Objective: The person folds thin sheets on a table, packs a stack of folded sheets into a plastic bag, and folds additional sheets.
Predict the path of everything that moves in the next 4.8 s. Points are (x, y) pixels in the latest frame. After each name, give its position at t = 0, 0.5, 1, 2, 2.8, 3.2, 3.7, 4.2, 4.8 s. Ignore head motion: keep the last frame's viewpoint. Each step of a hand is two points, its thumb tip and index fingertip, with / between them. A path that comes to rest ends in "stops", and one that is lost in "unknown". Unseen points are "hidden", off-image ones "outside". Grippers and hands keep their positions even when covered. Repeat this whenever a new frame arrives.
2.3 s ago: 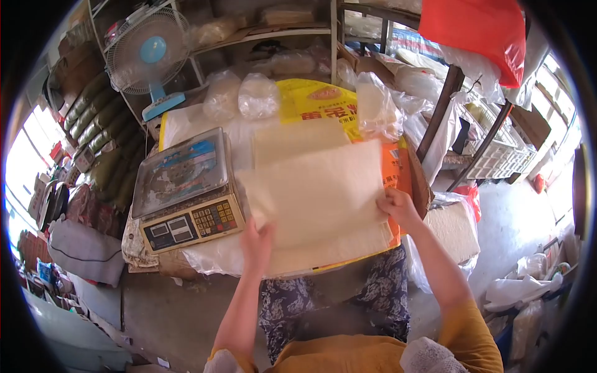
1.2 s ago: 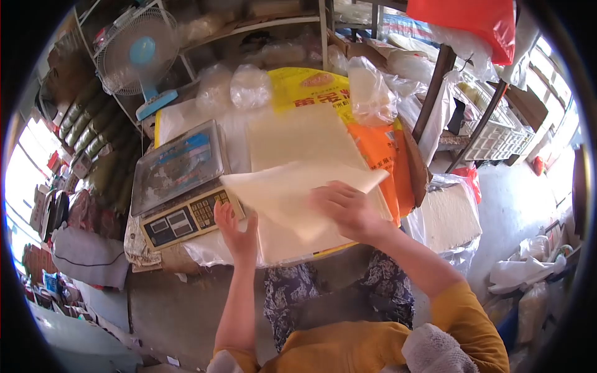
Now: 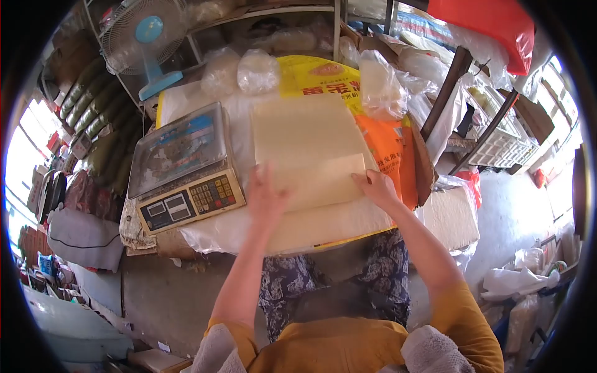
thin cream sheet: (312, 182) (298, 179) (177, 141) (179, 154) stops
thin cream sheet: hidden hidden (312, 172) (311, 161) (318, 164) (314, 174) (312, 168) (325, 176) (310, 187)
left hand: (287, 187)/(270, 170) (285, 199)/(259, 183) (175, 162)/(163, 145) (299, 233)/(297, 218) (283, 224)/(271, 203) (262, 242)/(263, 230) (305, 226)/(294, 205) (282, 222)/(285, 211) (284, 221)/(269, 204)
right hand: (355, 179)/(364, 180) (334, 199)/(335, 181) (333, 240)/(325, 221) (307, 226)/(307, 213) (344, 224)/(326, 214) (380, 210)/(373, 211) (336, 164)/(336, 148) (309, 216)/(298, 196) (354, 205)/(359, 196)

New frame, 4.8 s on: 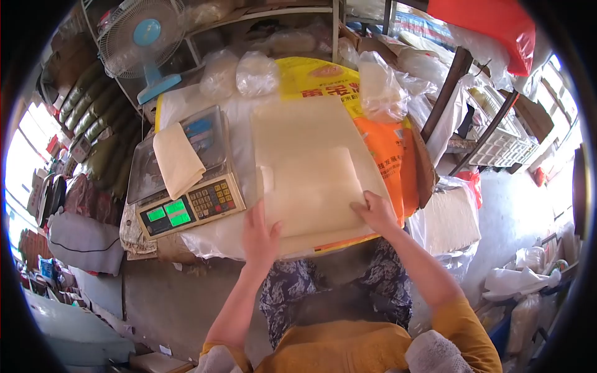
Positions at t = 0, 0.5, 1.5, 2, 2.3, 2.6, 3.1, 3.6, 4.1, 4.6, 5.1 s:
thin cream sheet: (311, 191) (311, 199) (332, 209) (175, 157) stops
thin cream sheet: hidden hidden (302, 138) (302, 138) (314, 188) (311, 179) (316, 187) (298, 207) (305, 193) (313, 192) (316, 198)
left hand: (285, 226)/(269, 209) (279, 233)/(274, 218) (320, 234)/(315, 219) (168, 161)/(162, 150) (194, 191)/(176, 172) (309, 233)/(300, 208) (291, 231)/(290, 211) (257, 222)/(224, 204) (292, 233)/(284, 206) (274, 222)/(262, 204) (292, 201)/(275, 178)
right hand: (355, 209)/(359, 199) (360, 234)/(356, 207) (343, 210)/(346, 194) (341, 236)/(336, 225) (353, 238)/(350, 240) (328, 163)/(330, 159) (336, 209)/(330, 190) (343, 231)/(328, 222) (346, 207)/(354, 189) (360, 215)/(363, 198) (342, 197)/(339, 176)

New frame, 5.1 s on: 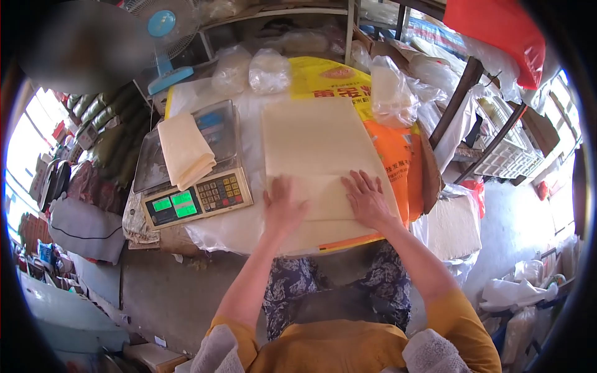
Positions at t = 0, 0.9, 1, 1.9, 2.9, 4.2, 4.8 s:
thin cream sheet: (323, 198) (192, 142) (192, 142) hidden hidden hidden hidden
thin cream sheet: (315, 138) (315, 138) (315, 138) (337, 151) (328, 180) (309, 200) (319, 190)
left hand: (300, 198)/(285, 175) (186, 155)/(181, 146) (181, 158)/(175, 148) (312, 214)/(292, 192) (274, 231)/(275, 224) (279, 219)/(262, 198) (294, 228)/(292, 210)
right hand: (350, 198)/(348, 177) (313, 238)/(309, 226) (301, 240)/(299, 231) (347, 121)/(346, 120) (389, 217)/(391, 213) (355, 229)/(344, 219) (349, 220)/(349, 185)

